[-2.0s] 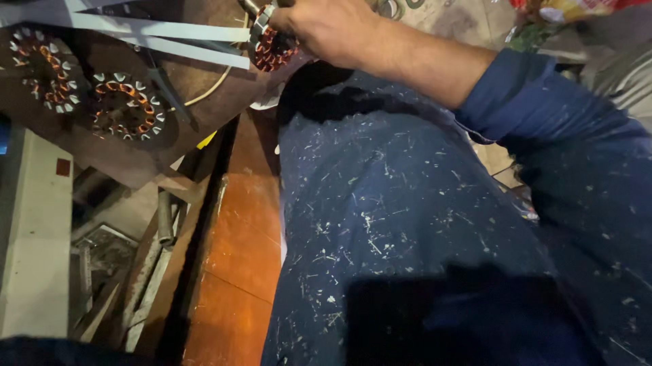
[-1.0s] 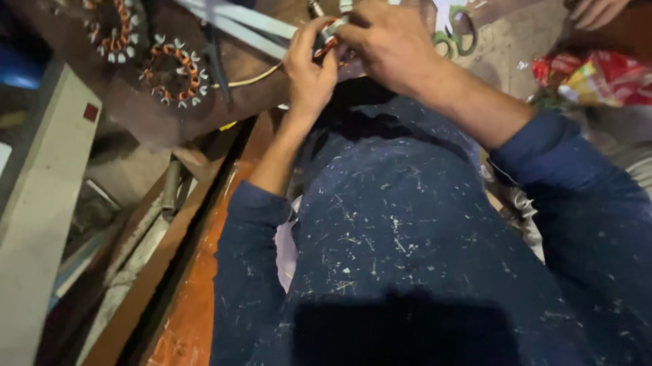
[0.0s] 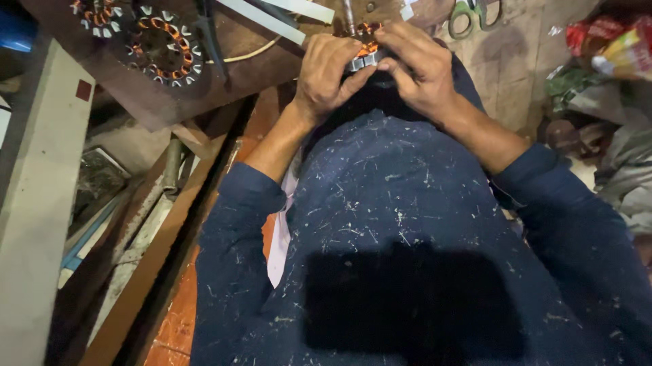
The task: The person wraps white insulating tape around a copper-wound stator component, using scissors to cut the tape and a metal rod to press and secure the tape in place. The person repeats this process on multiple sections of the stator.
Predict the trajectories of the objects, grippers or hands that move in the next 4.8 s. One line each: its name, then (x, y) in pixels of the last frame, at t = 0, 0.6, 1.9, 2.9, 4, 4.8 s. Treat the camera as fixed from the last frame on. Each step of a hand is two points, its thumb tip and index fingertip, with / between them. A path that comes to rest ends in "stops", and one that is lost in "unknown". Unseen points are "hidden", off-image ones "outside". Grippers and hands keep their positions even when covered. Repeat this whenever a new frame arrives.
copper-wound stator with metal shaft: (364, 53) (364, 42) (339, 17) (340, 27) (305, 50) (305, 50)
green-handled scissors: (473, 10) (473, 10) (473, 10) (473, 10) (473, 10) (425, 49)
left hand: (373, 69)/(357, 45) (367, 69)/(356, 34) (340, 33)/(337, 4) (338, 33)/outside outside outside
right hand: (381, 63)/(382, 35) (377, 51)/(379, 23) (353, 40)/(347, 19) outside outside (389, 104)/(424, 2)

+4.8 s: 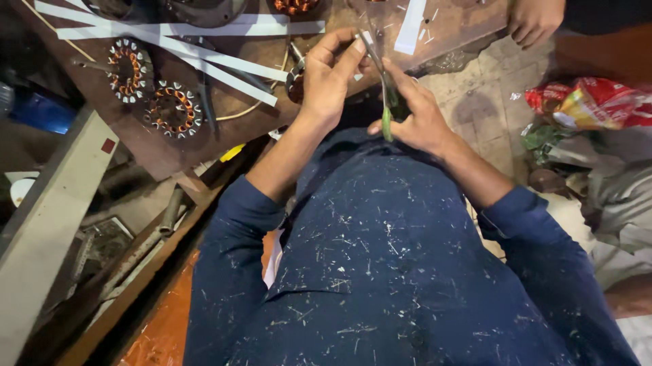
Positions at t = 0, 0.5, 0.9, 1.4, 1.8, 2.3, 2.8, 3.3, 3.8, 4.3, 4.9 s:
green-handled scissors: (386, 85) (383, 84) outside stops
small piece of white insulating tape: (366, 39) (357, 42) (356, 73) (363, 76) (378, 71) (382, 70) (371, 59) (373, 58) (385, 56) (398, 36) (403, 35)
left hand: (359, 42)/(363, 35) (355, 47)/(358, 40) (340, 80)/(342, 73) (356, 81)/(357, 72) (371, 82)/(375, 71) (374, 77)/(377, 67) (367, 70)/(365, 59) (369, 69)/(368, 56) (381, 64)/(383, 51) (389, 52)/(390, 36) (389, 42)/(392, 28)
right hand: (368, 134)/(385, 57) (376, 126)/(386, 60) (367, 60)/(360, 66) (371, 67)/(363, 63) (386, 71)/(386, 55) (387, 64)/(386, 64) (378, 58)/(375, 51) (383, 61)/(377, 55) (396, 56)/(390, 43) (411, 41)/(405, 36) (409, 42)/(407, 34)

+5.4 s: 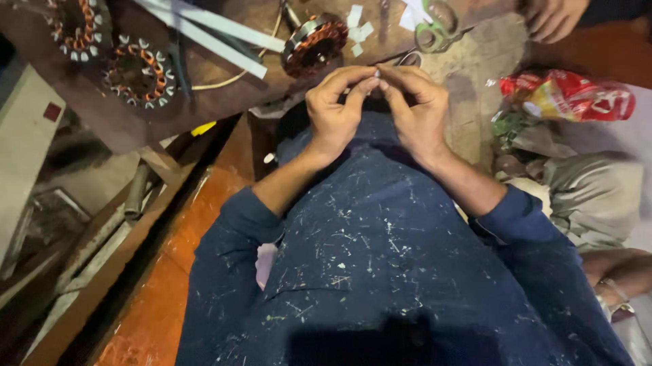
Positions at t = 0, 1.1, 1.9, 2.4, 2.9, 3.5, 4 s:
copper-wound stator with metal shaft: (315, 45) (324, 48) (329, 51) (337, 58) (335, 58) (330, 55) (341, 54)
small piece of white insulating tape: (377, 73) (340, 44) hidden hidden hidden hidden hidden
left hand: (369, 82)/(369, 74) (334, 56)/(330, 42) (337, 50)/(329, 47) (340, 52)/(332, 50) (338, 49)/(333, 51) (341, 47)/(330, 50) (351, 62)/(343, 43)
right hand: (383, 80)/(380, 67) (356, 53)/(347, 46) (355, 47)/(343, 43) unknown

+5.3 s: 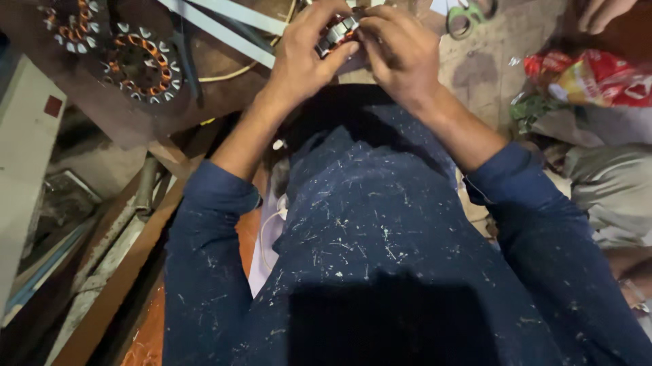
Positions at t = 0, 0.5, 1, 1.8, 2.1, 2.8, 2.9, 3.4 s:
copper-wound stator with metal shaft: (339, 34) (338, 34) (325, 30) (335, 31) (339, 30) (357, 36) (360, 49) (346, 31)
left hand: (352, 47)/(344, 13) (338, 27)/outside (328, 32)/outside (338, 26)/outside (344, 23)/(345, 5) (353, 54)/(339, 2) (353, 55)/(346, 18) (352, 39)/(344, 14)
right hand: (361, 37)/(364, 20) (364, 12)/outside (341, 1)/outside (353, 7)/outside (353, 11)/(359, 2) (384, 15)/(385, 9) (389, 17)/(391, 10) (373, 55)/(371, 50)

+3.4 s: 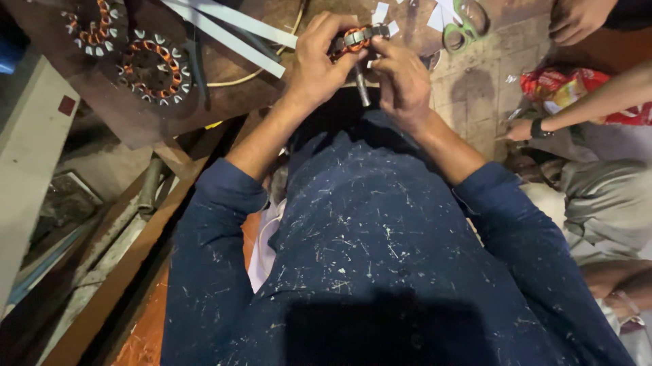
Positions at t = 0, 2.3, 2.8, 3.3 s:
copper-wound stator with metal shaft: (357, 41) (350, 55) (352, 52) (365, 63)
left hand: (361, 49)/(355, 24) (358, 54)/(354, 60) (362, 55)/(356, 49) (370, 73)/(364, 50)
right hand: (381, 65)/(380, 59) (377, 52)/(361, 48) (381, 59)/(374, 46) (379, 67)/(381, 48)

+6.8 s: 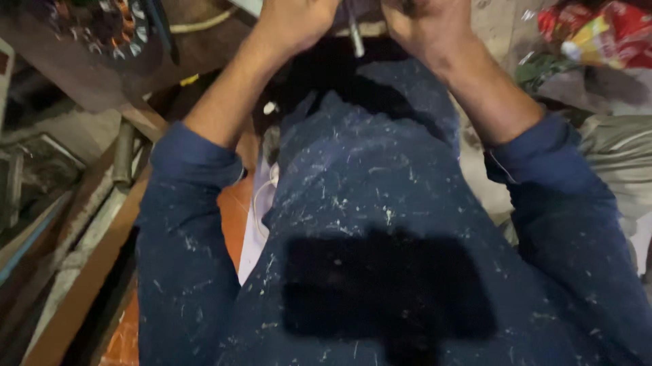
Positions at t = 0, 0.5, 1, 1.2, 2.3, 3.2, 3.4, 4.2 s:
copper-wound stator with metal shaft: (348, 3) outside outside outside hidden outside outside outside
right hand: (390, 1)/(393, 10) outside (383, 2)/outside outside unknown

